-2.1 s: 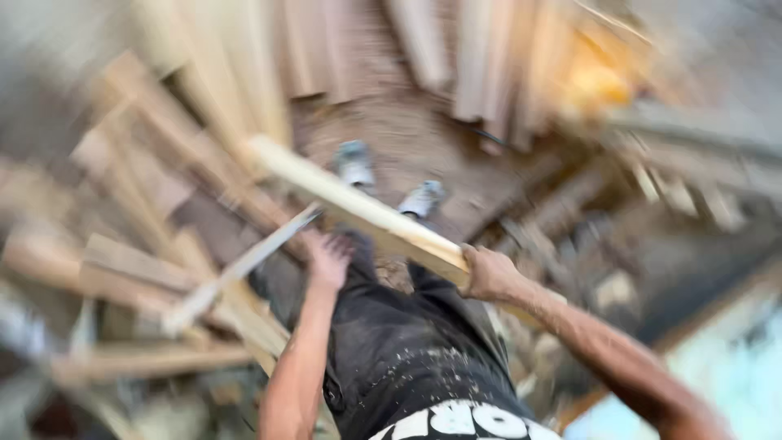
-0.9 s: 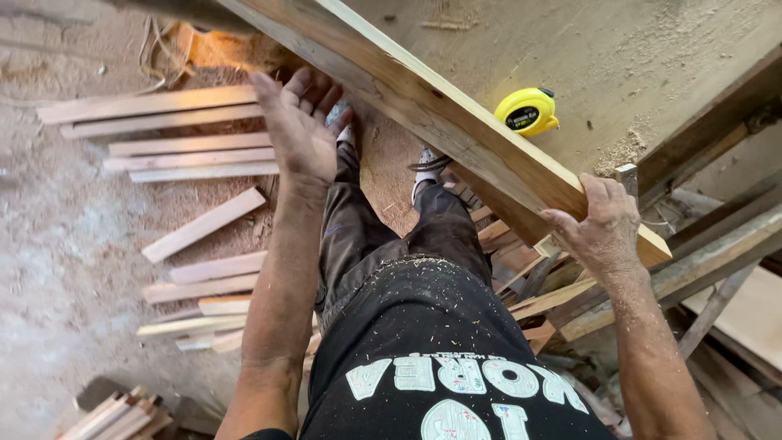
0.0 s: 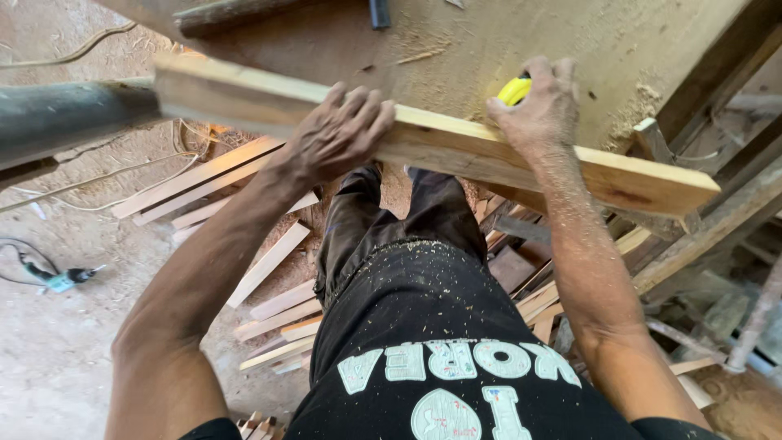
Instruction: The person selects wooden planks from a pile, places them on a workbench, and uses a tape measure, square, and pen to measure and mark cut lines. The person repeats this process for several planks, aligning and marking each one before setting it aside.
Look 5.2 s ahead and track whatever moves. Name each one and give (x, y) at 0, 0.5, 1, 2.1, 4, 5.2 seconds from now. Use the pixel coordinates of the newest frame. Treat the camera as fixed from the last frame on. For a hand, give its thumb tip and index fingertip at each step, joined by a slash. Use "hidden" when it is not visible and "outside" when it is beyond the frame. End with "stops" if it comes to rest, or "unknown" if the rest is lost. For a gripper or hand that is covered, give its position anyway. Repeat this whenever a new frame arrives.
long wooden plank: (434, 141) (451, 183) (427, 164) (408, 19) outside outside
yellow tape measure: (518, 93) (549, 189) (663, 168) hidden (599, 37) (630, 49)
claw hammer with wooden handle: (275, 6) (275, 6) (275, 6) outside outside outside
left hand: (382, 130)/(386, 101) (345, 190)/(357, 149) (348, 195)/(357, 138) (351, 60)/outside outside unknown
right hand: (495, 109)/(527, 78) (553, 161)/(548, 157) (673, 133)/(701, 133) (573, 96)/(619, 31) (567, 24)/(594, 35) (584, 42)/(616, 53)

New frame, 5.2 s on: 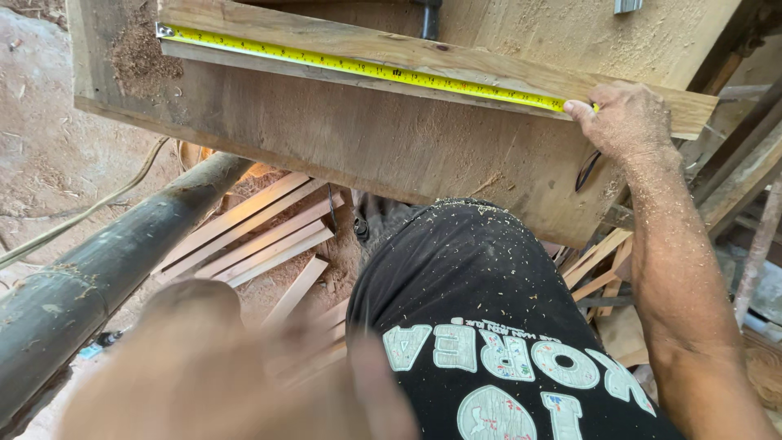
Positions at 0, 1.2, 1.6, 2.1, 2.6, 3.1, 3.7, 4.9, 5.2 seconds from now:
yellow tape measure: (601, 111) (606, 160) (608, 174) (611, 170) (611, 161) (608, 159) (579, 143) (661, 160) (667, 163)
black and silver pen: hidden (346, 100) (360, 117) (371, 113) (371, 104) (370, 98) (293, 132) (407, 100) (400, 124)
left hand: (342, 376)/(327, 356) (395, 97)/(377, 94) (406, 115)/(382, 118) (413, 110)/(388, 111) (412, 99)/(387, 102) (411, 91)/(390, 96) (330, 101)/(324, 103) (417, 98)/(432, 73) (411, 107)/(425, 98)
right hand: (566, 108)/(591, 112) (573, 157)/(597, 159) (579, 174)/(603, 179) (581, 169)/(604, 176) (580, 161)/(602, 165) (576, 157)/(596, 157) (553, 135)/(576, 140) (643, 155)/(647, 152) (649, 158)/(649, 152)

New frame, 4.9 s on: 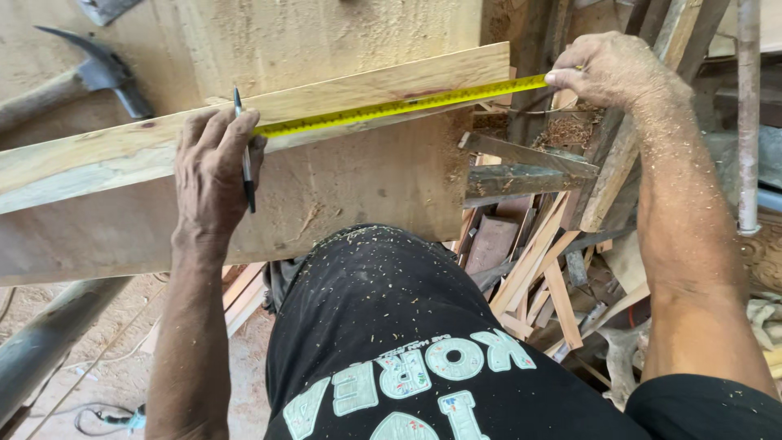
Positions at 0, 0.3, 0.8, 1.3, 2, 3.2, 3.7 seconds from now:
yellow tape measure: (574, 76) (579, 76) (523, 81) (521, 90) (523, 92) (532, 79) (533, 76)
black and silver pen: (244, 150) (256, 172) (251, 167) (277, 166) (291, 163) (268, 186) (275, 176)
left hand: (259, 142)/(252, 116) (263, 149)/(266, 138) (258, 142)/(265, 138) (284, 141)/(291, 137) (300, 140)/(304, 133) (279, 151)/(269, 134) (279, 148)/(279, 133)
right hand: (551, 79)/(559, 72) (554, 82)/(557, 73) (502, 90)/(498, 82) (499, 96)/(495, 92) (503, 97)/(495, 92) (515, 78)/(516, 77) (507, 72)/(506, 75)

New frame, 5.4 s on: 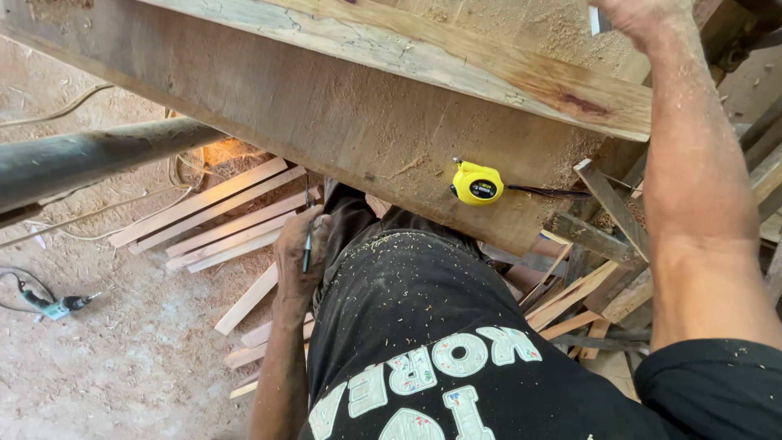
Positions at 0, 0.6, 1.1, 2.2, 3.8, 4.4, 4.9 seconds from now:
black and silver pen: (308, 235) (341, 202) (401, 151) (428, 122) hidden (249, 147) (280, 48)
metal try square: (598, 18) (465, 87) (465, 87) (466, 84) (418, 63) (325, 59) (310, 50)
left hand: (331, 214)/(321, 202) (357, 182)/(349, 178) (409, 148)/(410, 139) (447, 113)/(444, 112) (401, 168)/(399, 161) (252, 126)/(270, 132) (293, 40)/(294, 36)
right hand: (583, 2)/(596, 5) (517, 46)/(528, 8) (516, 56)/(527, 13) (510, 58)/(523, 17) (471, 24)/outside (389, 21)/outside (389, 25)/outside

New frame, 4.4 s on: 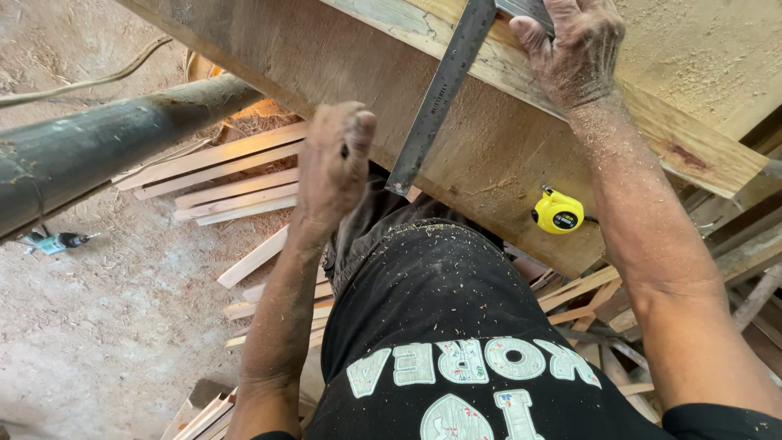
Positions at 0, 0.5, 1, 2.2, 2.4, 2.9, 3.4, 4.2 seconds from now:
yellow tape measure: (558, 214) (558, 214) (558, 214) (558, 214) (558, 214) (541, 186) (538, 113) (568, 108)
black and silver pen: (346, 144) (407, 45) (432, 26) (405, 132) (425, 126) (518, 143) (454, 90) outside
metal try square: (455, 67) (452, 59) (456, 56) (472, 139) (480, 138) (452, 130) stops
left hand: (364, 128)/(361, 126) (427, 42)/(424, 33) (455, 29)/(456, 2) (439, 124)/(417, 110) (447, 130)/(425, 118) (535, 155)/(530, 145) outside outside
right hand: (520, 29)/outside (522, 35)/outside (521, 36)/outside (502, 151)/(540, 129) (511, 181)/(555, 153) (528, 198)/(544, 161) (529, 114)/(546, 97) (552, 105)/(580, 102)

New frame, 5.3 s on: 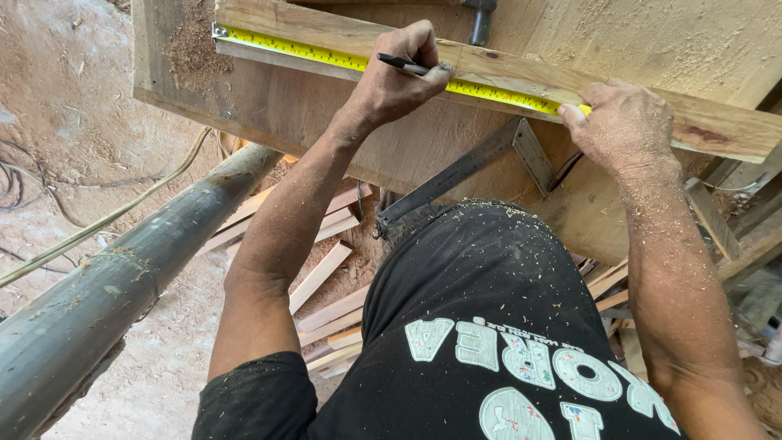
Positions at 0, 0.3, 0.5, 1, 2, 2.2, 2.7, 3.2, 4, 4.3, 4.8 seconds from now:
yellow tape measure: (583, 112) (585, 113) (585, 113) (584, 113) (585, 110) (586, 110) (588, 113) (572, 118) (575, 193) (590, 203) (586, 184)
black and silver pen: (409, 66) (412, 68) (411, 69) (407, 71) (397, 65) (403, 69) (402, 70) (321, 103) (359, 174) (369, 128) outside
left hand: (447, 66)/(426, 68) (447, 67)/(426, 69) (447, 67)/(424, 69) (446, 67)/(425, 69) (442, 67)/(418, 68) (445, 68)/(421, 71) (446, 69)/(423, 74) (325, 69)/(351, 83) (376, 168)/(370, 174) (385, 141)/(376, 144) outside
right hand: (561, 112)/(587, 106) (562, 111)/(587, 106) (562, 112)/(586, 105) (562, 114)/(584, 105) (563, 111)/(587, 104) (562, 112)/(585, 103) (563, 114)/(585, 109) (557, 114)/(578, 114) (556, 185)/(558, 186) (570, 192)/(608, 169) (559, 162)/(604, 125)

